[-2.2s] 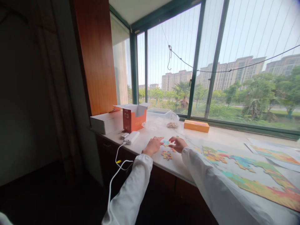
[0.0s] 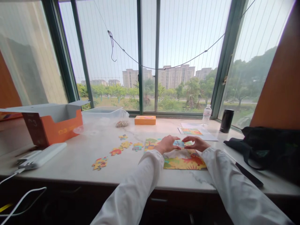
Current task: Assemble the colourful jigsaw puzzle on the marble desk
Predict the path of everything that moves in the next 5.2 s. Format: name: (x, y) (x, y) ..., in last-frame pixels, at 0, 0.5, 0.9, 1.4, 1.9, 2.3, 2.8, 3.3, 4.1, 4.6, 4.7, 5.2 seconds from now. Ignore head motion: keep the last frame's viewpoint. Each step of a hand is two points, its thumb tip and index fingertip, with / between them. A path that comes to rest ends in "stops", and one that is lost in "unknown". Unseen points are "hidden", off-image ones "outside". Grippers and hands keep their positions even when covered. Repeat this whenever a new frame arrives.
multicoloured yellow-orange puzzle piece: (99, 164) (99, 164) (99, 164) (99, 164) (99, 164) (99, 164) (99, 164) (99, 164) (99, 164) (100, 166) (100, 165) (140, 147)
left hand: (181, 149)/(180, 140) (172, 146)/(179, 147) (173, 146)/(179, 147) (175, 146)/(180, 148) (180, 145)/(180, 147) (161, 141)/(166, 143) (114, 137)/(116, 136) (122, 141)/(122, 134) (108, 150)/(109, 145) (95, 171)/(100, 156) (96, 170)/(100, 156) (137, 153)/(139, 140)
right hand: (185, 148)/(183, 142) (185, 149)/(182, 146) (184, 148)/(183, 146) (185, 146)/(185, 143) (187, 143)/(186, 142) (189, 143)/(188, 142) (188, 144)/(189, 142) (188, 144)/(189, 143) (119, 166)/(121, 161) (103, 171)/(106, 160) (103, 171)/(107, 160) (144, 153)/(143, 144)

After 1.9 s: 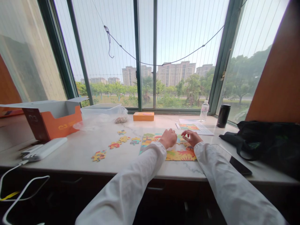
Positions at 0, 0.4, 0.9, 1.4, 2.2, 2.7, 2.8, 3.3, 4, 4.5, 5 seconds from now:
multicoloured yellow-orange puzzle piece: (98, 156) (98, 156) (98, 156) (98, 156) (98, 156) (99, 158) (99, 157) (137, 140) (162, 141) stops
left hand: (175, 139)/(175, 141) (157, 135)/(162, 137) (112, 132)/(114, 132) (120, 136)/(120, 130) (106, 144)/(107, 139) (94, 163)/(99, 149) (94, 162)/(99, 149) (133, 146)/(136, 134) (161, 144)/(161, 141) stops
right hand: (183, 137)/(182, 136) (184, 137)/(184, 137) (184, 138)/(184, 137) (184, 138)/(185, 137) (116, 158)/(119, 153) (101, 163)/(105, 153) (101, 163)/(105, 153) (140, 146)/(139, 138) (165, 144)/(164, 139) (165, 143)/(164, 139) (165, 141)/(165, 139)

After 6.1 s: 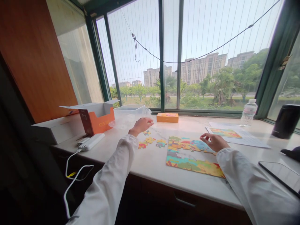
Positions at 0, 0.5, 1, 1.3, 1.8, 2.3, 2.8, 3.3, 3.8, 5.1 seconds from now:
yellow-green puzzle piece: (147, 133) (147, 133) (146, 134) (145, 133) (148, 131) (151, 134) (182, 135) (203, 144) (199, 141) (194, 152)
left hand: (153, 124)/(153, 123) (146, 135)/(145, 128) (146, 136)/(145, 131) (146, 136)/(145, 128) (146, 136)/(147, 126) (148, 139)/(151, 128) (179, 139)/(181, 130) (202, 152)/(201, 139) (197, 149)/(197, 135) (193, 157)/(194, 150)
right hand: (201, 139)/(201, 139) (197, 140)/(198, 141) (169, 137)/(171, 139) (150, 135)/(149, 133) (151, 137)/(148, 127) (153, 141)/(152, 130) (185, 142)/(182, 133) (211, 151)/(206, 143) (205, 149)/(204, 141) (198, 156)/(197, 153)

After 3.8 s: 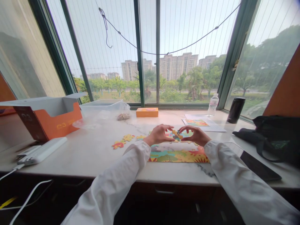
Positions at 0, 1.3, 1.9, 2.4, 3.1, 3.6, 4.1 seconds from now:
yellow-green puzzle piece: (176, 134) (172, 145) (172, 147) (173, 147) (173, 147) (172, 146) (170, 148)
left hand: (175, 141)/(175, 128) (171, 149)/(172, 143) (171, 150)/(170, 143) (173, 151)/(169, 143) (172, 150)/(168, 144) (171, 150)/(167, 147) (167, 145)/(165, 145)
right hand: (181, 140)/(180, 134) (176, 149)/(175, 145) stops

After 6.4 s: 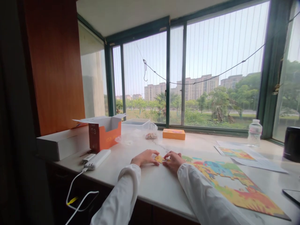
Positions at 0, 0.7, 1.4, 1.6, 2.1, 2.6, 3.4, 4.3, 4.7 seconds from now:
blue-grey and yellow puzzle piece: (173, 162) (172, 164) (175, 154) (191, 158) (202, 173) (203, 173) (205, 172) (206, 182) (206, 182)
left hand: (159, 166)/(160, 155) (169, 169)/(170, 157) (173, 161)/(174, 151) (189, 165)/(190, 158) (197, 179)/(198, 173) (197, 179)/(199, 174) (198, 177)/(198, 175) (196, 176)/(196, 168) (189, 187)/(193, 188)
right hand: (163, 163)/(164, 160) (175, 171)/(175, 162) (180, 161)/(178, 151) (195, 166)/(191, 156) (205, 181)/(200, 174) (204, 180)/(200, 174) (204, 175)/(201, 171) (203, 171)/(206, 171) (250, 184)/(248, 182)

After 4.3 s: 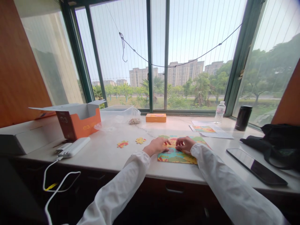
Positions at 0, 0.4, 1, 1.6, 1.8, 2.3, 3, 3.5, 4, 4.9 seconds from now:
partly assembled colourful jigsaw puzzle: (183, 150) (183, 150) (180, 152) (176, 153) stops
left hand: (168, 150)/(169, 144) (161, 159)/(165, 159) (154, 164)/(159, 164) (150, 162)/(153, 164) (148, 161)/(151, 163) (139, 155)/(143, 150) (122, 148)/(119, 141) (120, 148)/(120, 142) (122, 151)/(122, 143) (123, 154)/(124, 144)
right hand: (175, 146)/(177, 146) (206, 149)/(205, 148) (210, 159)/(206, 154) (204, 157)/(200, 155) (202, 157)/(198, 155) (191, 153)/(190, 151) (130, 150)/(128, 144) (126, 152)/(121, 146) (125, 152)/(124, 144) (129, 154)/(127, 147)

